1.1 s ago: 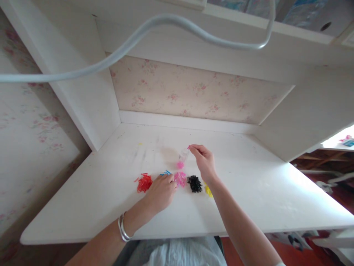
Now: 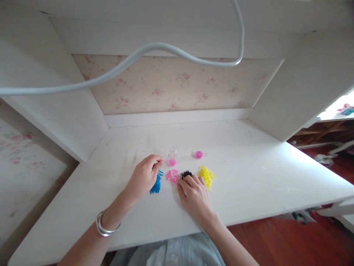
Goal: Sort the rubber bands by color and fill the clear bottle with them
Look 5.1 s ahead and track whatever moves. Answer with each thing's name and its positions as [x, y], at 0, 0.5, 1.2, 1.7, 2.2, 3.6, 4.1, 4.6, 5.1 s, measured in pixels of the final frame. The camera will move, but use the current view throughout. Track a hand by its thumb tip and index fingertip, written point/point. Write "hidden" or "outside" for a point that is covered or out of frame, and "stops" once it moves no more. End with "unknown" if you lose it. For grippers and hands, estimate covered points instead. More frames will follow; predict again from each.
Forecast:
pink rubber band: [164, 161] [173, 143] hidden hidden hidden hidden hidden hidden hidden
pink rubber band: hidden hidden hidden hidden hidden hidden [164, 165] [171, 147] [172, 148]
left hand: [162, 162]/[163, 163] [172, 143]/[174, 142] [170, 145]/[173, 140] [165, 176]/[167, 177] [162, 186]/[165, 187] [163, 182]/[166, 183] [162, 166]/[163, 171] [171, 145]/[171, 148] [173, 147]/[173, 147]
right hand: [180, 183]/[177, 184] [180, 183]/[177, 181] [178, 184]/[177, 185] [179, 183]/[177, 184] [180, 177]/[178, 179] [183, 182]/[181, 181] [183, 185]/[184, 189] [184, 184]/[181, 183] [186, 184]/[182, 182]

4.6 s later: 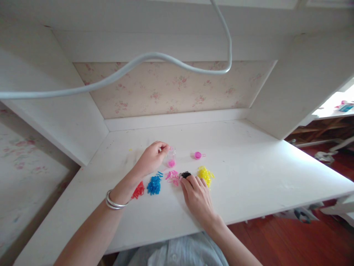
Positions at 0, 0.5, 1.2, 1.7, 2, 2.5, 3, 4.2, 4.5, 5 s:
pink rubber band: hidden hidden [186, 157] [171, 144] [170, 146] hidden hidden hidden hidden hidden
pink rubber band: hidden hidden hidden hidden hidden [165, 175] [163, 156] hidden hidden hidden
left hand: [169, 147]/[169, 149] [171, 148]/[171, 149] [166, 176]/[167, 180] [165, 183]/[167, 185] [162, 184]/[166, 184] [163, 179]/[164, 182] [162, 158]/[163, 158] [153, 162]/[155, 163] [148, 171]/[150, 173] [145, 175]/[148, 178]
right hand: [183, 184]/[181, 183] [185, 184]/[181, 182] [190, 157]/[186, 158] [174, 142]/[173, 144] [172, 144]/[171, 147] [177, 150]/[175, 153] [186, 190]/[183, 195] [179, 178]/[177, 183] [165, 172]/[166, 175] [165, 171]/[163, 173]

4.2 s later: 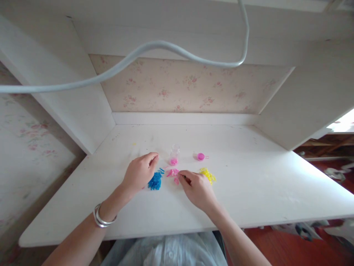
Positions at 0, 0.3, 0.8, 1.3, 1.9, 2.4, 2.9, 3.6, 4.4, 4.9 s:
pink rubber band: hidden hidden [161, 166] [174, 145] [176, 145] hidden hidden hidden hidden hidden
pink rubber band: hidden hidden hidden hidden hidden hidden [169, 173] [168, 154] [173, 145] hidden
left hand: [157, 158]/[158, 159] [151, 165]/[153, 168] [148, 169]/[151, 173] [153, 171]/[155, 174] [154, 171]/[156, 175] [163, 174]/[164, 177] [166, 174]/[166, 177] [167, 154]/[166, 156] [172, 146]/[172, 146] [168, 175]/[169, 176]
right hand: [181, 176]/[178, 181] [167, 169]/[168, 172] [168, 168]/[165, 170] [175, 146]/[174, 146] [178, 146]/[177, 145] [179, 183]/[175, 185] [181, 186]/[178, 189] [180, 187]/[179, 190] [181, 187]/[179, 189] [181, 184]/[177, 184]

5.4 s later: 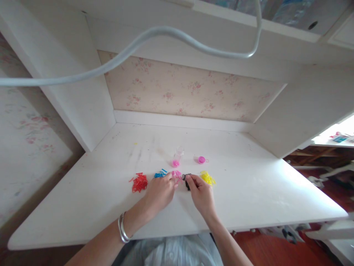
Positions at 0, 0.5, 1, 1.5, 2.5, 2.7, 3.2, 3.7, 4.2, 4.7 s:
pink rubber band: [185, 177] [184, 144] hidden hidden hidden hidden hidden hidden hidden hidden
pink rubber band: hidden hidden hidden [174, 173] [181, 146] hidden hidden hidden hidden hidden
pink rubber band: hidden hidden hidden hidden hidden hidden [183, 179] [189, 146] [181, 145] hidden
left hand: [177, 184]/[176, 184] [174, 184]/[174, 187] [174, 183]/[173, 186] [172, 175]/[173, 175] [180, 145]/[181, 146] [176, 151]/[177, 153] [175, 179]/[173, 179] [170, 178]/[172, 179] [171, 178]/[170, 180] [172, 179]/[171, 184]
right hand: [189, 175]/[185, 179] [187, 143]/[185, 147] [186, 147]/[184, 151] [182, 186]/[179, 187] [183, 187]/[179, 189] [183, 187]/[180, 189] [188, 180]/[183, 181] [193, 145]/[189, 148] [184, 144]/[182, 148] [188, 161]/[184, 163]

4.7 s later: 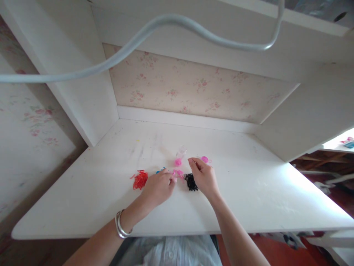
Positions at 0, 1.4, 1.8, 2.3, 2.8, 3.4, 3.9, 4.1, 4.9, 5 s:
pink rubber band: hidden [181, 172] [186, 148] hidden hidden hidden hidden hidden hidden hidden
pink rubber band: hidden hidden hidden [185, 183] [187, 180] [184, 146] [182, 149] hidden hidden hidden
left hand: [174, 178]/[172, 184] [182, 170]/[178, 174] [186, 145]/[183, 148] [181, 148]/[180, 149] [176, 181]/[174, 182] [172, 179]/[171, 180] [173, 179]/[172, 180] [172, 179]/[171, 180] [175, 161]/[175, 162] [177, 155]/[177, 155]
right hand: [191, 161]/[187, 163] [189, 186]/[184, 191] [189, 187]/[185, 193] [189, 187]/[185, 194] [188, 181]/[185, 182] [186, 145]/[185, 148] [184, 146]/[184, 148] [187, 147]/[186, 150] [188, 187]/[185, 188] [187, 189]/[184, 189]

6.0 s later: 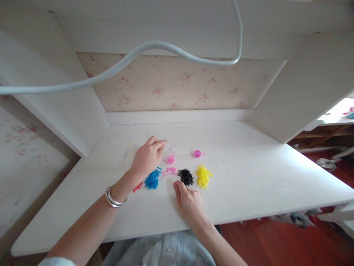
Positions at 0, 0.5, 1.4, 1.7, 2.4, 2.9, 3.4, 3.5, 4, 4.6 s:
pink rubber band: hidden [173, 181] [171, 143] hidden hidden hidden hidden hidden hidden hidden
pink rubber band: hidden hidden hidden [160, 174] [158, 144] [168, 144] hidden hidden hidden hidden
pink rubber band: hidden hidden hidden hidden hidden [164, 174] [175, 160] [179, 153] [172, 141] hidden
left hand: [163, 146]/[167, 143] [162, 181]/[161, 182] [157, 178]/[158, 179] [157, 177]/[158, 178] [157, 145]/[157, 146] [168, 143]/[166, 145] [159, 145]/[161, 146] [156, 150]/[158, 151] [162, 171]/[161, 175] [165, 176]/[164, 177]
right hand: [177, 187]/[175, 186] [175, 183]/[173, 183] [173, 142]/[173, 145] [176, 144]/[174, 146] [165, 176]/[165, 179] [167, 178]/[167, 180] [178, 159]/[175, 164] [181, 151]/[178, 156] [174, 138]/[173, 143] [177, 147]/[175, 151]

